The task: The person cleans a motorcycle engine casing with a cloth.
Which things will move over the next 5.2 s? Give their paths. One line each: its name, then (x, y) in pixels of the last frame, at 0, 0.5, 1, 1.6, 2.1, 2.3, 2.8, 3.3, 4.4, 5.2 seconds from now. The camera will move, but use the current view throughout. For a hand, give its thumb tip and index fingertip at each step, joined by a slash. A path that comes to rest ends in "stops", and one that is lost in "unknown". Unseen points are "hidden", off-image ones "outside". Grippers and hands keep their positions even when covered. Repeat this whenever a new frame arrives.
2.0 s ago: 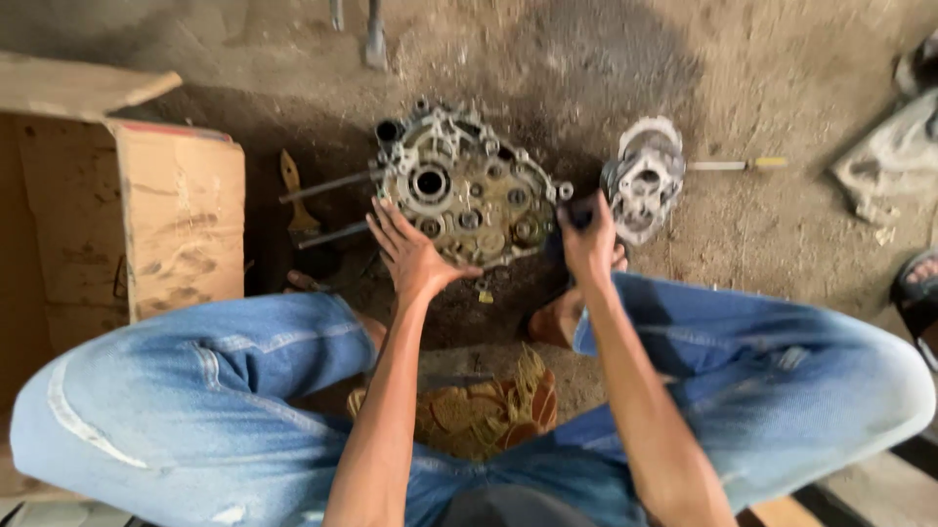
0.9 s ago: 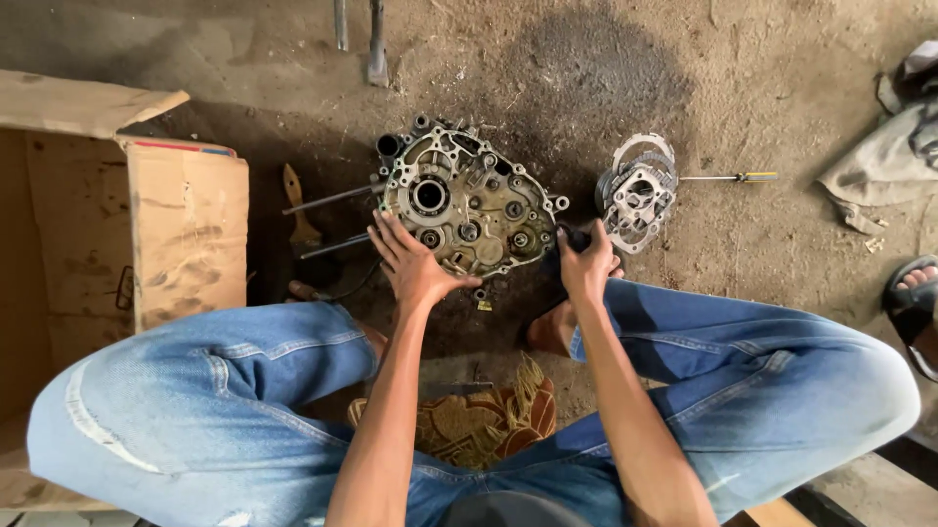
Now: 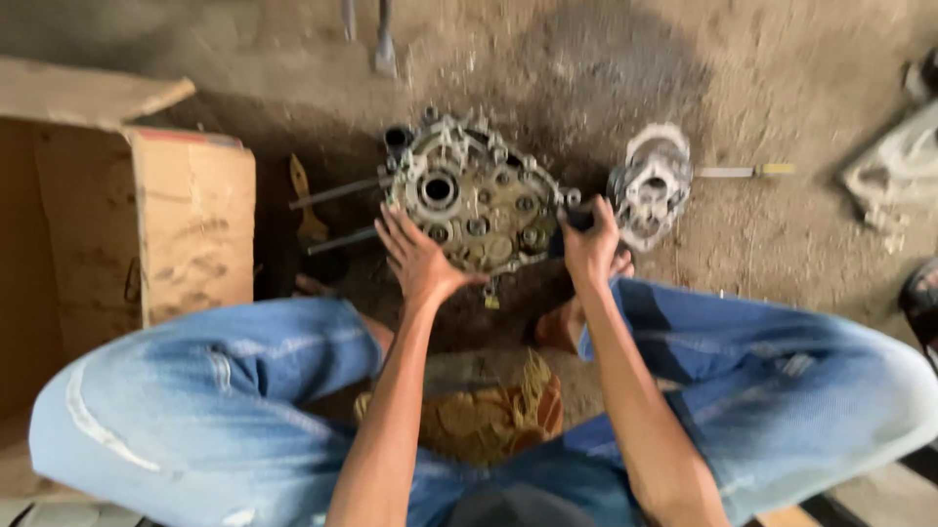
dark cloth: (577, 221) (574, 209) (567, 188) (574, 207) (583, 222) (577, 213) (576, 215) (578, 212) (581, 205) (575, 211)
right hand: (559, 214)/(579, 215) (556, 192)/(577, 193) (551, 175)/(571, 169) (555, 193)/(571, 184) (566, 217)/(586, 218) (561, 207)/(580, 208) (561, 209)/(582, 209) (559, 206)/(582, 207) (561, 197)/(580, 197) (556, 203)/(580, 204)

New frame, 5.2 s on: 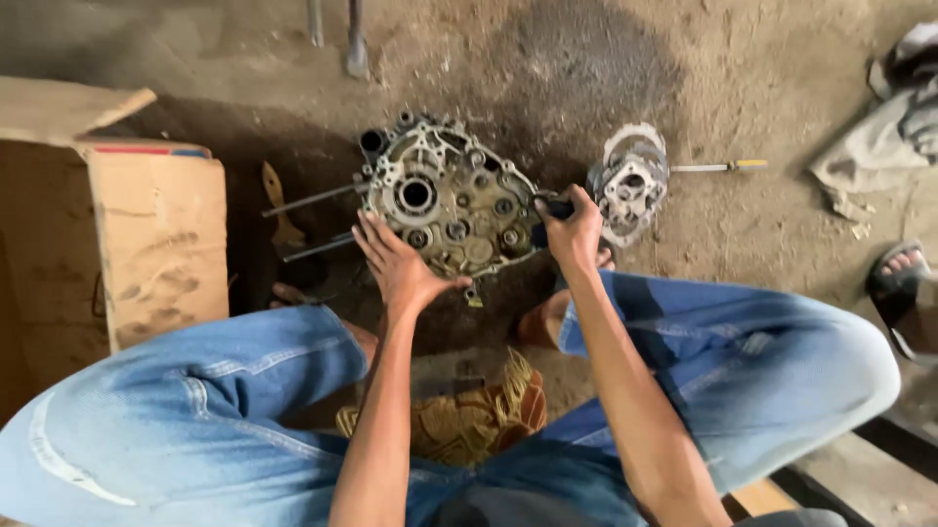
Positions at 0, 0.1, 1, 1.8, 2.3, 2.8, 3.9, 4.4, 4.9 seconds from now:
dark cloth: (554, 212) (556, 210) (548, 191) (527, 171) (534, 175) (568, 211) (550, 259) (553, 249) (560, 218)
right hand: (535, 204)/(558, 205) (539, 200)/(563, 200) (528, 187)/(549, 181) (502, 170)/(525, 161) (517, 175)/(542, 158) (547, 212)/(570, 202) (534, 240)/(558, 229) (543, 230)/(569, 225) (545, 203)/(562, 213)

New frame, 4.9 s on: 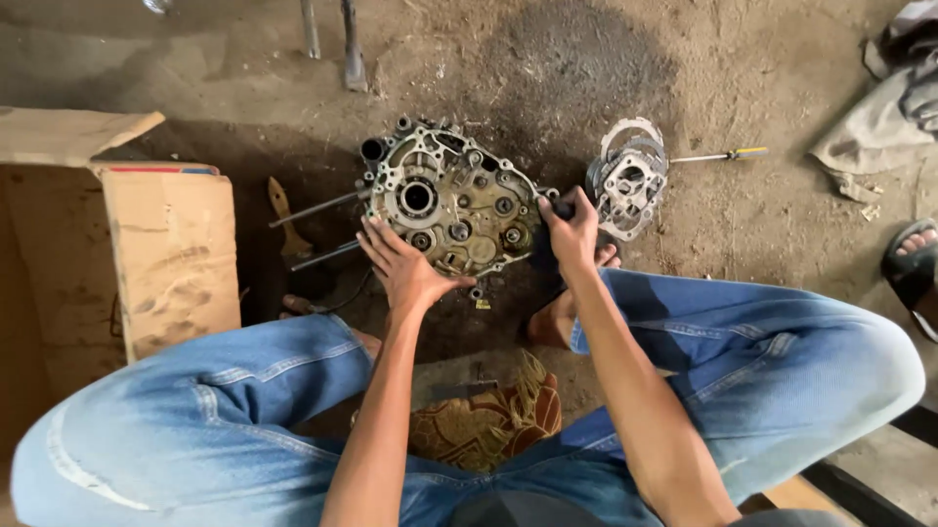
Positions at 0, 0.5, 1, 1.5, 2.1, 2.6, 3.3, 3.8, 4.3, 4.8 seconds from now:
dark cloth: (557, 214) (556, 217) (556, 235) (552, 262) (534, 283) (529, 282) (505, 291) (493, 299) (500, 284) (484, 280)
left hand: (474, 279)/(370, 223) (475, 276)/(367, 220) (475, 279)/(369, 221) (476, 277)/(370, 220) (476, 276)/(370, 218) (473, 276)/(368, 220) (473, 275)/(365, 219) (472, 275)/(366, 218) (442, 287)/(372, 213) (410, 278)/(377, 215)
right hand: (541, 200)/(559, 209) (541, 193)/(557, 205) (545, 215)/(560, 227) (550, 229)/(562, 240) (537, 240)/(548, 253) (529, 244)/(540, 259) (508, 252)/(516, 267) (501, 258)/(508, 273) (498, 283)/(510, 260) (484, 293)/(475, 266)

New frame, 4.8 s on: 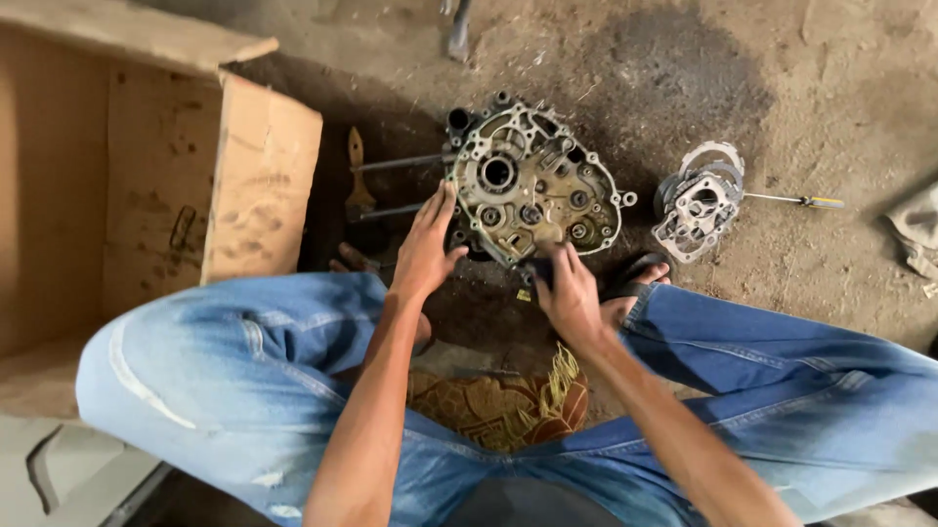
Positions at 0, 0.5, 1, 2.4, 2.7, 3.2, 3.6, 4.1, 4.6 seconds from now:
dark cloth: (539, 269) (529, 264) (531, 266) (490, 245) (473, 236) (464, 209) (465, 198) (463, 183) (464, 177)
left hand: (465, 253)/(451, 183) (467, 253)/(451, 183) (464, 253)/(448, 183) (438, 252)/(448, 186) (445, 257)/(453, 188) (454, 264)/(442, 191) (454, 261)/(448, 194) (452, 254)/(449, 186) (458, 254)/(454, 194)
right hand: (536, 282)/(534, 254) (515, 268)/(523, 258) (512, 264)/(520, 257) (501, 262)/(498, 237) (481, 240)/(472, 219) (462, 202)/(467, 192) (460, 191)/(465, 186) (458, 186)/(465, 177) (459, 177)/(466, 162)

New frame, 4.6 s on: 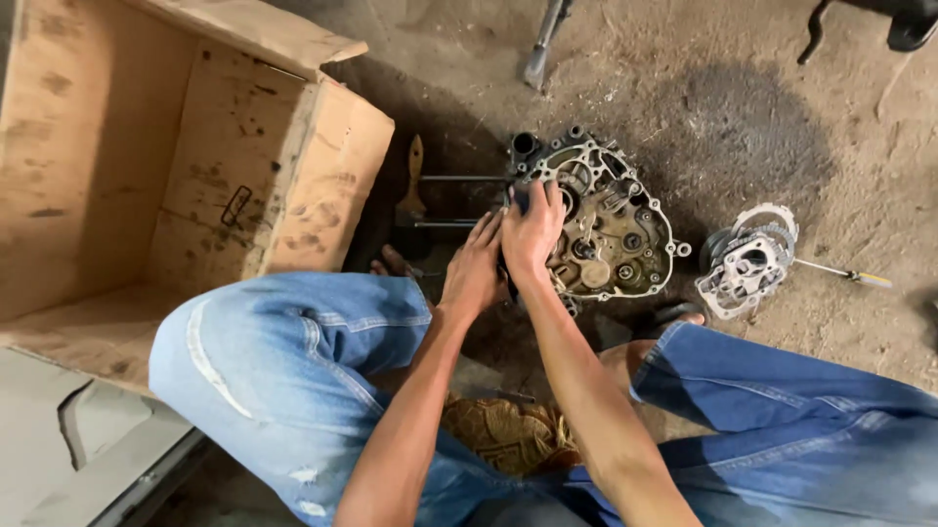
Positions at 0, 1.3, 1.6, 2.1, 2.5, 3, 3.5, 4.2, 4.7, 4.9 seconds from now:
dark cloth: (517, 201) (529, 235) (548, 212) (581, 175) (581, 187) (595, 174) (565, 150) (576, 176) (565, 213) (548, 202)
left hand: (499, 274)/(504, 215) (497, 277)/(502, 215) (502, 279)/(504, 220) (507, 280)/(503, 216) (510, 283)/(506, 216) (510, 282)/(501, 216) (531, 279)/(500, 217) (530, 277)/(497, 218) (514, 271)/(496, 218) (530, 277)/(500, 219)
right hand: (513, 200)/(522, 186) (540, 200)/(540, 177) (518, 240)/(509, 202) (623, 144)/(604, 129) (579, 219)/(568, 182) (577, 199)/(571, 163) (582, 162)/(570, 132) (605, 171)/(592, 150) (537, 239)/(531, 210) (569, 188)/(562, 169)

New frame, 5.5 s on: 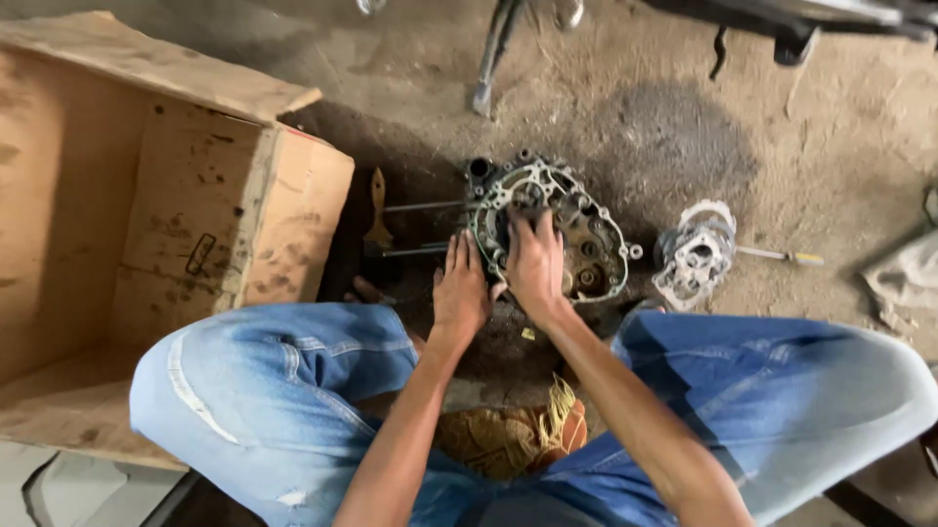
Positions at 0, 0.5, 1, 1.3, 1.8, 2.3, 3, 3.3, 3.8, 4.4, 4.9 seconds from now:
dark cloth: (522, 221) (513, 225) (500, 211) (507, 225) (491, 222) (491, 212) (504, 220) (516, 227) (516, 209) (544, 223) (526, 206)
right hand: (516, 241)/(507, 215) (515, 254)/(514, 213) (510, 235)/(500, 199) (514, 230)/(519, 205) (499, 233)/(501, 192) (509, 213)/(508, 170) (522, 217)/(524, 190) (530, 216)/(522, 193) (531, 212)/(527, 190) (562, 231)/(551, 203) (537, 214)/(541, 209)

